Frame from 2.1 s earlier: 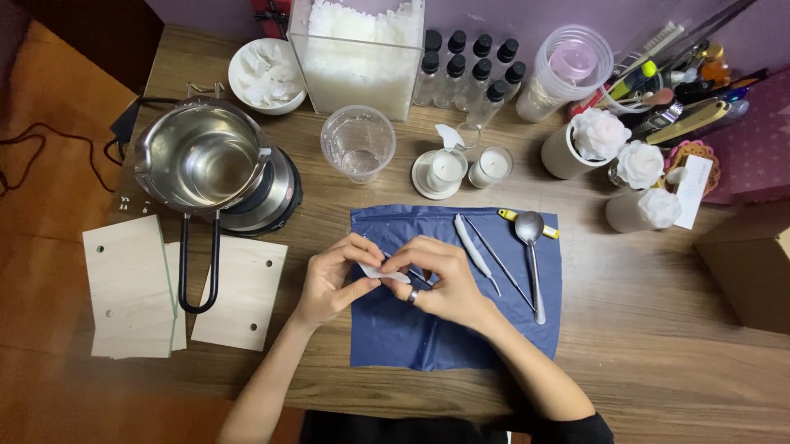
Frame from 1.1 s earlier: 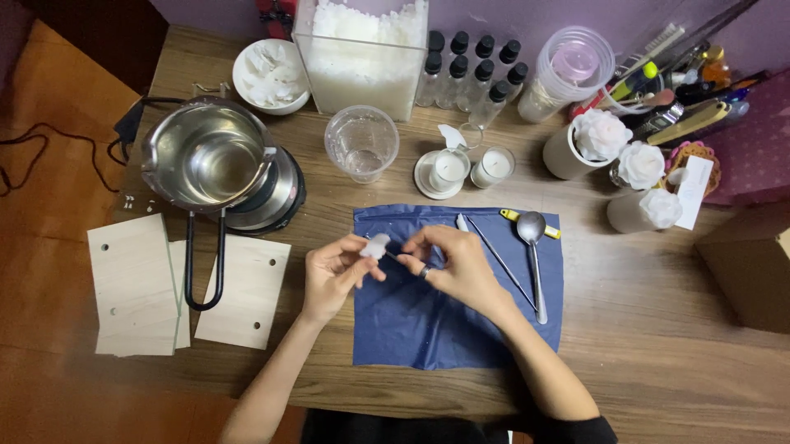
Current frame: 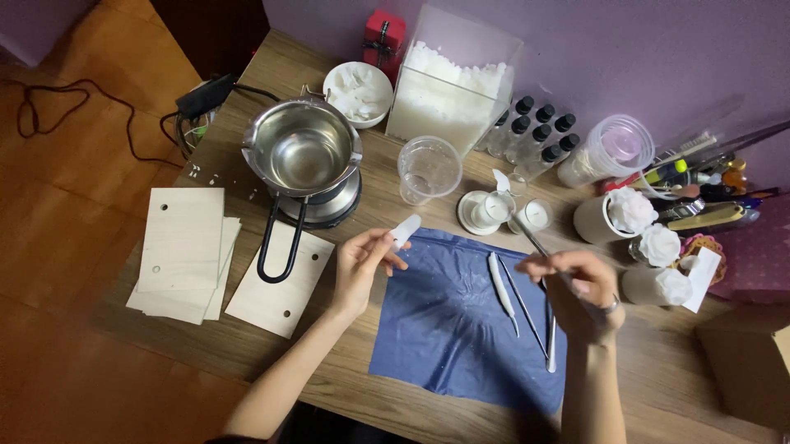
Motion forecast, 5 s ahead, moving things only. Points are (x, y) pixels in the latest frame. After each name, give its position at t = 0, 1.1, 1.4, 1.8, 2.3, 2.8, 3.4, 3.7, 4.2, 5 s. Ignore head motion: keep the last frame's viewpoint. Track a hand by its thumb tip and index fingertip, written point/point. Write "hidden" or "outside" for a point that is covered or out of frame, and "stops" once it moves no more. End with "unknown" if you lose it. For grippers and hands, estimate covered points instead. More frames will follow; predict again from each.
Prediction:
white wax petal piece: (404, 231) (392, 220) (389, 220) (390, 218) (401, 228) stops
thin double-ended metal spatula: (548, 259) (351, 130) (349, 137) (447, 156) (487, 225) (486, 241) (495, 250) (490, 255) stops
left hand: (390, 234)/(400, 234) (391, 233)/(394, 224) (390, 232)/(391, 221) (390, 234)/(394, 224) (399, 244)/(405, 244) (398, 245)/(404, 249) stops
right hand: (576, 285)/(552, 261) (363, 116)/(353, 125) (358, 119)/(354, 126) (484, 144)/(477, 145) (518, 216)/(500, 221) (512, 242)/(493, 245) (513, 255)/(497, 253) (507, 259)/(492, 258) (505, 264)/(490, 261) (504, 264)/(489, 263)

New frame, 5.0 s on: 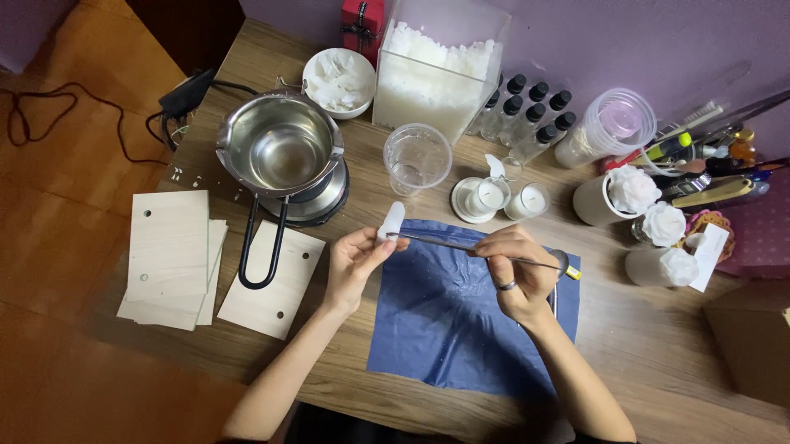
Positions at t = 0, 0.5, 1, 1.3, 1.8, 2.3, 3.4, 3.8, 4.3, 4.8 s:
thin double-ended metal spatula: (476, 250) (479, 254) (481, 258) (493, 255) (502, 235) (345, 128) (462, 198) (467, 214) (459, 229) (465, 231)
left hand: (393, 242)/(397, 237) (396, 242)/(401, 237) (395, 243)/(398, 238) (390, 241)/(394, 239) (372, 227)/(395, 230) (392, 235)/(401, 226) stops
right hand: (494, 255)/(479, 254) (496, 262)/(480, 259) (501, 267)/(484, 263) (522, 264)/(500, 261) (536, 238)/(513, 239) (353, 114)/(348, 138) (497, 185)/(484, 198) (499, 205)/(480, 209) (481, 228)/(464, 228) (491, 235)/(473, 233)

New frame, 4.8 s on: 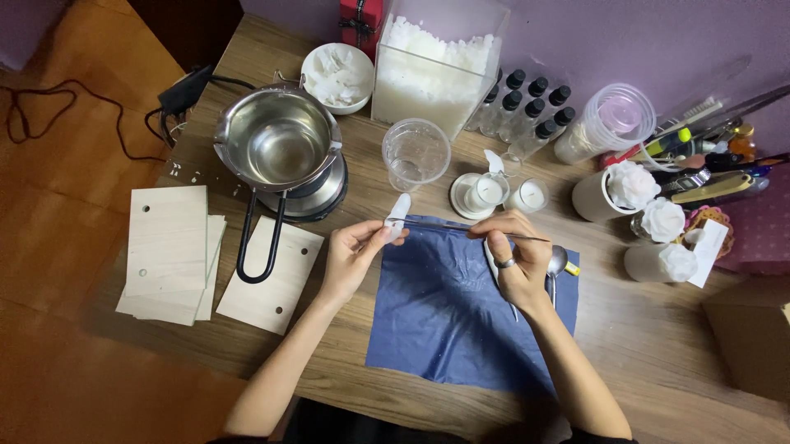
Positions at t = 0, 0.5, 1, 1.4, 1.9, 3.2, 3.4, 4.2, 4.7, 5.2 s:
thin double-ended metal spatula: (467, 228) (469, 231) (573, 228) (479, 251) (469, 257) stops
right hand: (492, 232)/(474, 230) (493, 234)/(476, 233) (613, 227)/(573, 226) (447, 242)/(442, 240) (438, 241)/(431, 240) (444, 247)/(425, 238) stops

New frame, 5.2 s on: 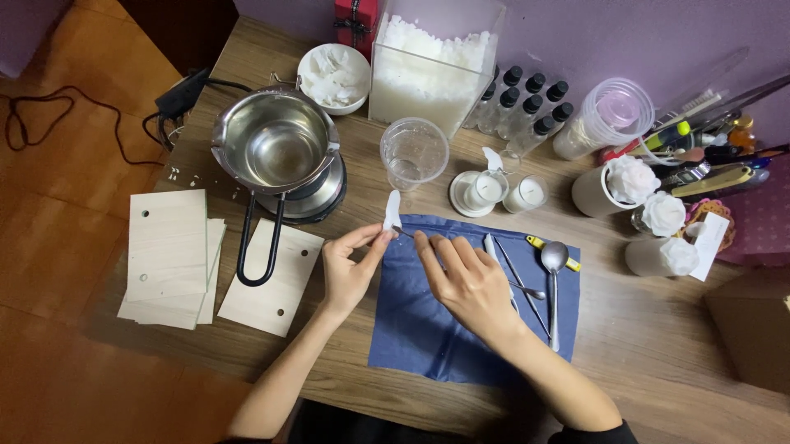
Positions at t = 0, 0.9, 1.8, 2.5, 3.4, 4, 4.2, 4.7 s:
white wax petal piece: (393, 212) (394, 211) (396, 212) (409, 234) (413, 236) (421, 243) (415, 240) (398, 236)
thin double-ended metal spatula: (469, 263) (471, 262) (473, 263) (479, 239) (485, 230) (577, 155) (487, 131) (338, 126)
left hand: (393, 235)/(395, 225) (393, 235)/(394, 226) (394, 235)/(392, 225) (397, 248)/(405, 242) (395, 250)/(413, 251) (395, 243)/(411, 249) (384, 240)/(409, 242) (370, 236)/(386, 227)
right hand: (442, 245)/(422, 242) (448, 245)/(425, 241) (451, 250)/(424, 243) (440, 231)/(437, 215) (477, 197)/(456, 198) (574, 147)/(558, 140) (537, 128)/(515, 125) (355, 115)/(338, 122)

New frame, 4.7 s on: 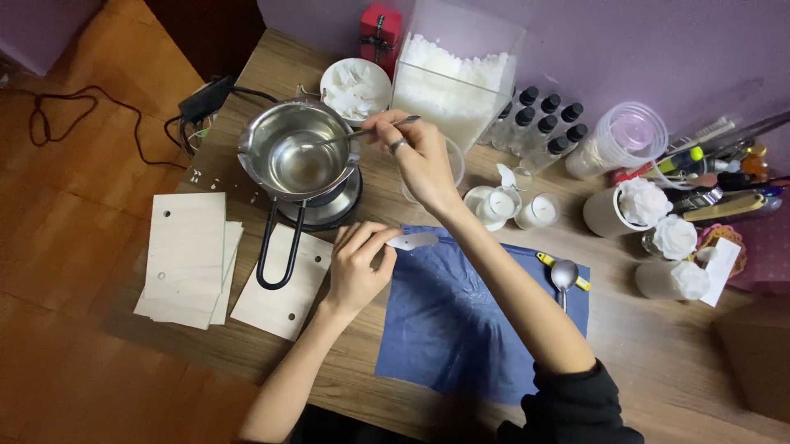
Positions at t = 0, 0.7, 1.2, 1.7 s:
thin double-ended metal spatula: (362, 132) (425, 143) (489, 225) (496, 235)
left hand: (385, 240)/(401, 232) (407, 247)/(408, 226) stops
right hand: (379, 122)/(362, 128) (469, 142)/(452, 136) (527, 225)/(510, 222) (518, 236)/(501, 236)

